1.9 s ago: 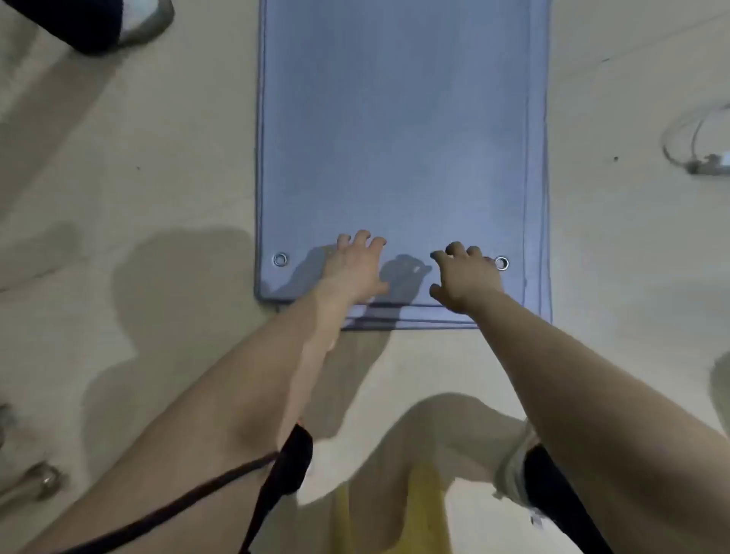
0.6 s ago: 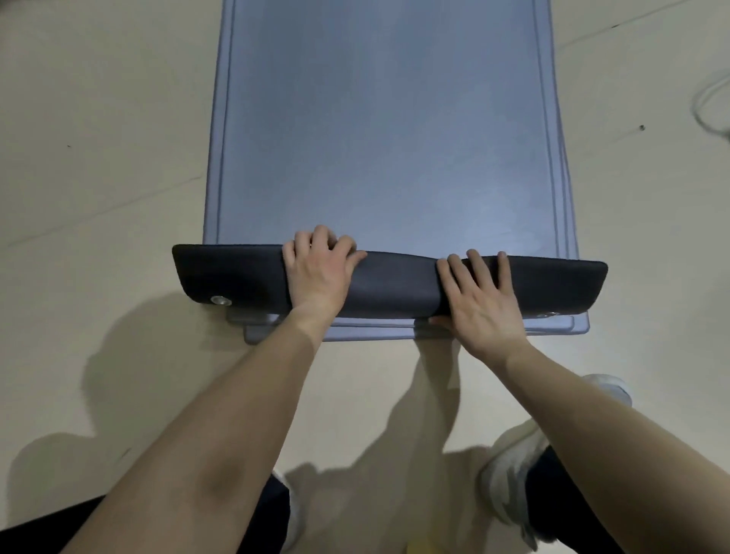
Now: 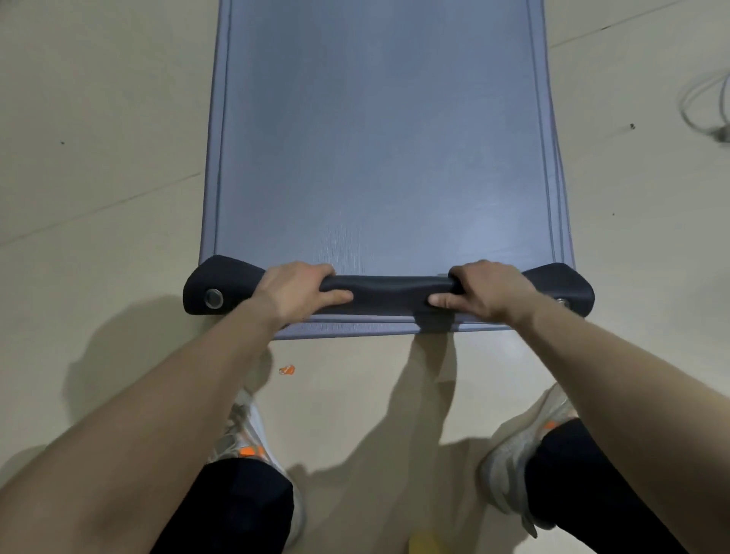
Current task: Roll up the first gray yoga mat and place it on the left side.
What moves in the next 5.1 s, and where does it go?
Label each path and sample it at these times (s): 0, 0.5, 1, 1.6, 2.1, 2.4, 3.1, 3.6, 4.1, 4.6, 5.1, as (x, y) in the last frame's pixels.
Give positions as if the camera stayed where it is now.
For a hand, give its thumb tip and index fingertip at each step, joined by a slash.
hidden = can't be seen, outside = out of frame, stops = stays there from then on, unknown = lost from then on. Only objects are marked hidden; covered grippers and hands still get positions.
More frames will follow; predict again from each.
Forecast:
gray yoga mat with black underside: (388, 177) (385, 172) (385, 162) (385, 162) (385, 148) (384, 167) (384, 152) (385, 159) (383, 157) (382, 169) (383, 155)
left hand: (350, 290)/(327, 287) (357, 243)/(328, 237) (343, 289)/(342, 244) (370, 278)/(344, 237) (355, 266)/(357, 204) (357, 300)/(366, 243) (351, 246)/(326, 189) (340, 278)/(330, 202) (345, 271)/(333, 189) (336, 287)/(340, 227) (351, 241)/(334, 166)
right hand: (428, 297)/(464, 293) (416, 311)/(444, 246) (417, 296)/(434, 250) (427, 253)/(435, 226) (434, 267)/(435, 209) (445, 309)/(435, 237) (423, 254)/(435, 192) (448, 267)/(441, 218) (443, 265)/(443, 187) (442, 289)/(441, 212) (446, 261)/(438, 178)

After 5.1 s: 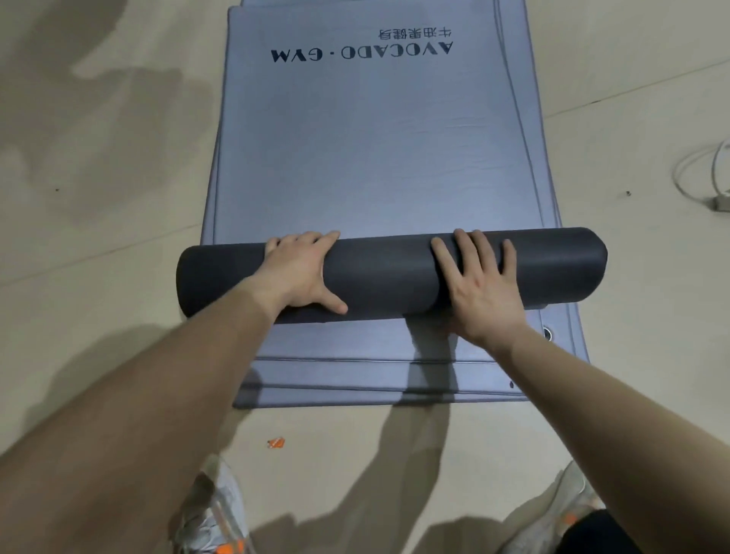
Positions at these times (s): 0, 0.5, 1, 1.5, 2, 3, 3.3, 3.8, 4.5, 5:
gray yoga mat with black underside: (386, 217) (387, 249) (388, 238) (389, 201) (386, 257) (389, 275) (391, 262) (383, 232) (393, 262) (392, 208)
left hand: (352, 307)/(335, 227) (326, 356)/(334, 277) (335, 310)/(309, 243) (330, 277)/(326, 193) (326, 347)/(310, 251) (324, 350)/(304, 255) (326, 301)/(316, 223) (329, 282)/(309, 196) (338, 291)/(329, 212) (338, 234)/(313, 165)
right hand: (450, 328)/(443, 244) (440, 353)/(434, 275) (428, 320)/(434, 229) (443, 293)/(439, 203) (445, 321)/(424, 250) (434, 334)/(422, 260) (432, 345)/(432, 240) (435, 285)/(428, 198) (440, 321)/(439, 226) (422, 245)/(420, 164)

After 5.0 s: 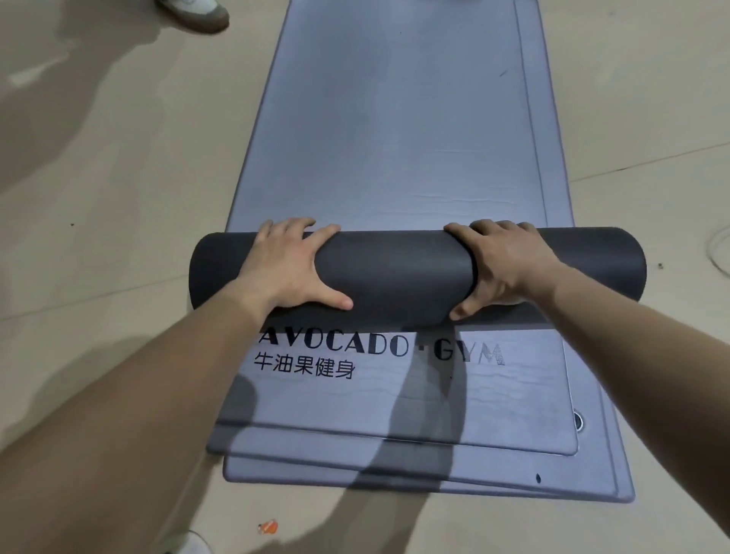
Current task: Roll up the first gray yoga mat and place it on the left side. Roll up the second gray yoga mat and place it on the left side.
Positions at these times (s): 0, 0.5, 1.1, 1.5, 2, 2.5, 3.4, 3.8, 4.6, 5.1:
gray yoga mat with black underside: (415, 275) (357, 339) (149, 414) (96, 397) (118, 379) (120, 385) (120, 374) (143, 377) (5, 432) outside
left hand: (356, 301)/(335, 223) (332, 337)/(269, 299) (108, 417)/(16, 397) (19, 411)/outside (102, 401)/(65, 365) (50, 407)/(55, 367) outside outside outside outside/(10, 400)
right hand: (446, 320)/(446, 230) (349, 387)/(395, 327) (75, 491)/(145, 386) (13, 500)/(47, 412) (89, 481)/(125, 405) (75, 426)/(93, 373) (29, 313)/(42, 280) (24, 334)/(33, 288) outside (118, 457)/(158, 397)

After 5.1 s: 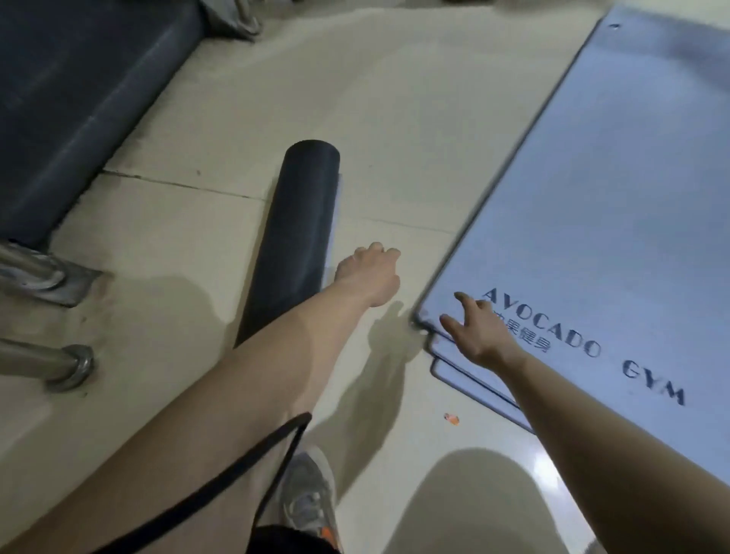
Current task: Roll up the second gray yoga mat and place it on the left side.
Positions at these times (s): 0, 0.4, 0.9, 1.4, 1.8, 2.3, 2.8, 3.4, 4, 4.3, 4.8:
gray yoga mat with black underside: (610, 223) (610, 223) (609, 279) (625, 278) (611, 289) (612, 295) (604, 291) (609, 297) (612, 285) (611, 279) (610, 297)
left hand: (388, 274)/(391, 255) (538, 379)/(551, 349) (531, 361)/(536, 351) (553, 339)/(559, 339) (550, 369)/(538, 339) (556, 357)/(534, 344) (567, 344)/(556, 320) (566, 371)/(548, 338) (565, 377)/(573, 316) (563, 343)/(575, 299) (580, 378)/(570, 344)
right hand: (444, 315)/(458, 295) (609, 423)/(614, 399) (634, 444)/(633, 433) (652, 444)/(663, 413) (611, 416)/(641, 393) (630, 394)/(655, 408) (618, 383)/(639, 363) (634, 419)/(632, 387) (618, 395)/(652, 351) (655, 385)/(663, 342) (636, 436)/(653, 374)

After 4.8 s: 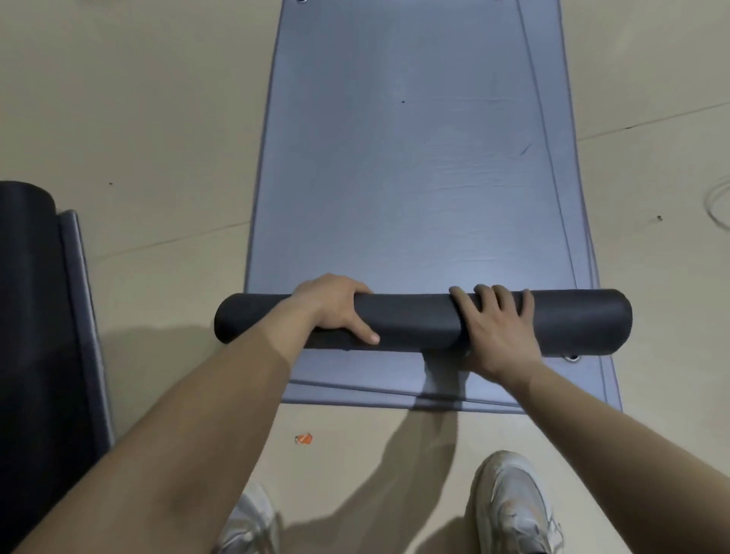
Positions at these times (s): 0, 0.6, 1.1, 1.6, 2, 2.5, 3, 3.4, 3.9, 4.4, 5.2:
gray yoga mat with black underside: (413, 223) (413, 209) (418, 235) (414, 222) (414, 203) (416, 234) (413, 225) (420, 266) (412, 239) (434, 295) (426, 272)
left hand: (381, 343)/(376, 302) (376, 306)/(363, 241) (361, 359)/(371, 309) (377, 316)/(357, 250) (360, 304)/(352, 233) (362, 352)/(347, 266) (358, 313)/(349, 248) (363, 335)/(351, 269) (367, 311)/(359, 237) (365, 348)/(379, 293) (376, 342)/(362, 265)
right hand: (465, 364)/(457, 294) (461, 318)/(452, 254) (461, 367)/(456, 296) (465, 336)/(466, 269) (445, 298)/(447, 245) (459, 339)/(458, 261) (446, 314)/(450, 256) (453, 368)/(454, 277) (442, 314)/(443, 233) (452, 374)/(465, 299) (487, 329)/(474, 264)

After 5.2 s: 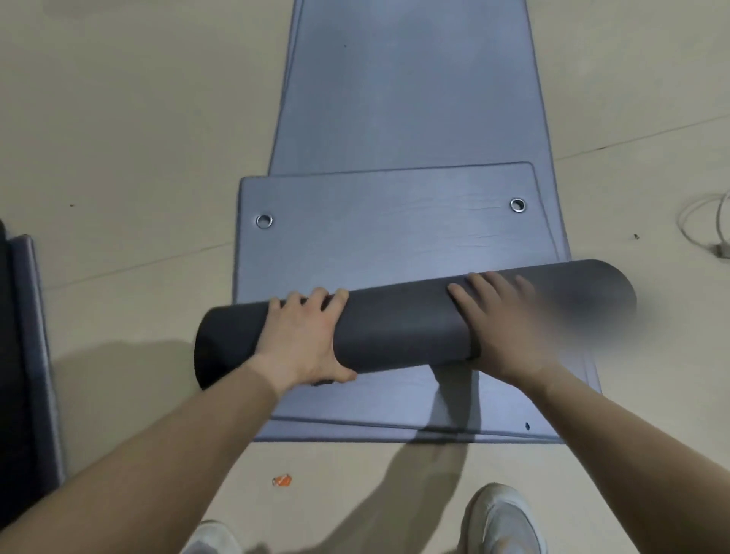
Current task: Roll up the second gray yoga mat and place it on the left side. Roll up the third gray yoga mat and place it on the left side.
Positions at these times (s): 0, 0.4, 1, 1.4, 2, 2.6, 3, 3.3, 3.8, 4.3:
gray yoga mat with black underside: (408, 299) (398, 315) (399, 258) (394, 300) (370, 346) (291, 346) (158, 367) (107, 379) (77, 367) (77, 367)
left hand: (358, 375)/(341, 292) (356, 405)/(332, 308) (342, 296)/(319, 210) (318, 323)/(331, 240) (355, 309)/(291, 266) (272, 323)/(197, 297) (100, 354)/(37, 336) (29, 371)/outside (120, 387)/(115, 358) (361, 422)/(379, 378)
right hand: (473, 356)/(458, 288) (465, 368)/(435, 288) (446, 316)/(432, 224) (427, 350)/(419, 264) (375, 388)/(393, 305) (255, 393)/(296, 328) (70, 423)/(154, 343) outside/(112, 352) (217, 384)/(258, 342) (465, 430)/(465, 389)

